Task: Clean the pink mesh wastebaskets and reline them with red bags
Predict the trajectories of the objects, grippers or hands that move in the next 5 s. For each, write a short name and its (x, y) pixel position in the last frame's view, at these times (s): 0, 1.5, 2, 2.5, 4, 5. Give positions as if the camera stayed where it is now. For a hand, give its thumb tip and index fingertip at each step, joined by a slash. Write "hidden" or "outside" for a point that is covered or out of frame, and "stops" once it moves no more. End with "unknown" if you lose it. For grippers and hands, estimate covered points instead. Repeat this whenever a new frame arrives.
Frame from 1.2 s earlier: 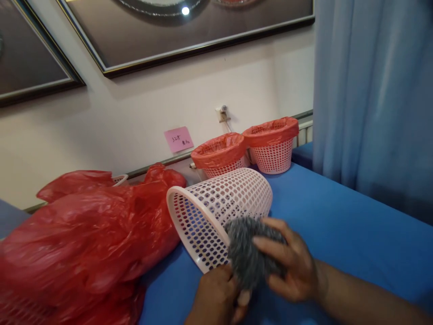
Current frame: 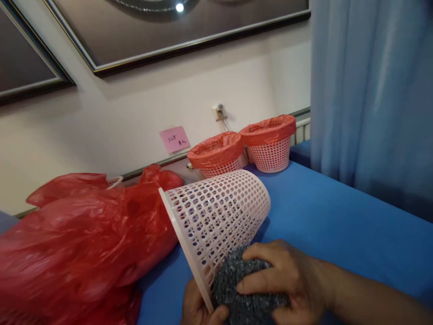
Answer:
pink mesh wastebasket: (216, 226) hidden (216, 232) (220, 221) (216, 218) (206, 216)
gray cleaning cloth: (245, 287) (254, 235) (273, 194) (257, 208) (247, 194) (266, 210)
right hand: (268, 314)/(238, 292) (268, 263)/(251, 248) (274, 196)/(271, 184) (270, 232)/(257, 215) (250, 211)/(242, 198) (262, 199)/(269, 193)

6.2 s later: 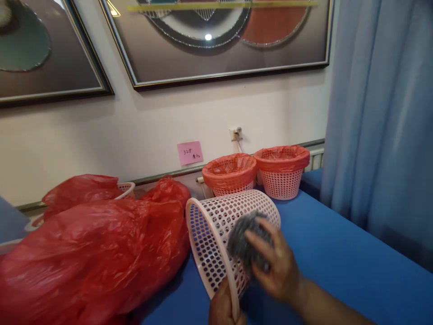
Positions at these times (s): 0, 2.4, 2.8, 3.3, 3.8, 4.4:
gray cleaning cloth: (249, 240) (260, 246) (273, 234) (291, 225) (257, 270) (286, 226)
right hand: (259, 255)/(251, 232) (271, 266)/(259, 247) (284, 248)/(275, 228) (289, 217)/(287, 204) (271, 298)/(255, 275) (284, 219)/(283, 206)

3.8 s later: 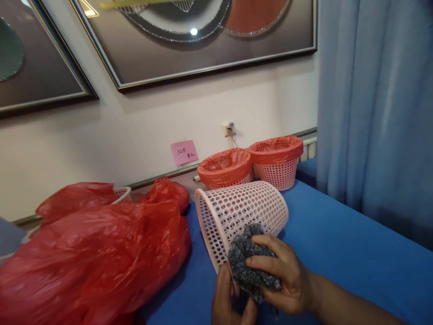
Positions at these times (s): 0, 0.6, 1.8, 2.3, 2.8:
pink mesh wastebasket: hidden (232, 227) hidden (229, 240) (230, 238)
gray cleaning cloth: (252, 260) (281, 215) (248, 270) (275, 221) (279, 217)
right hand: (267, 284)/(250, 264) (279, 209)/(277, 196) (260, 304)/(244, 282) (275, 220)/(271, 204) (279, 213)/(275, 200)

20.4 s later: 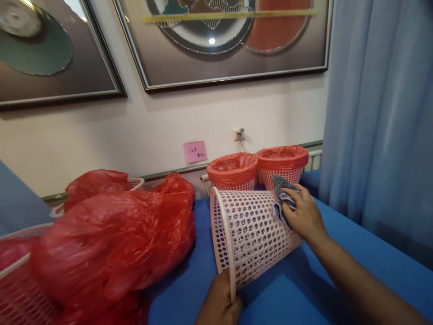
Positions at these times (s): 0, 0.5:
gray cleaning cloth: (285, 196) (233, 219)
left hand: (239, 308)/(264, 273) (247, 300)/(258, 268)
right hand: (282, 202)/(279, 192) (244, 229)/(227, 213)

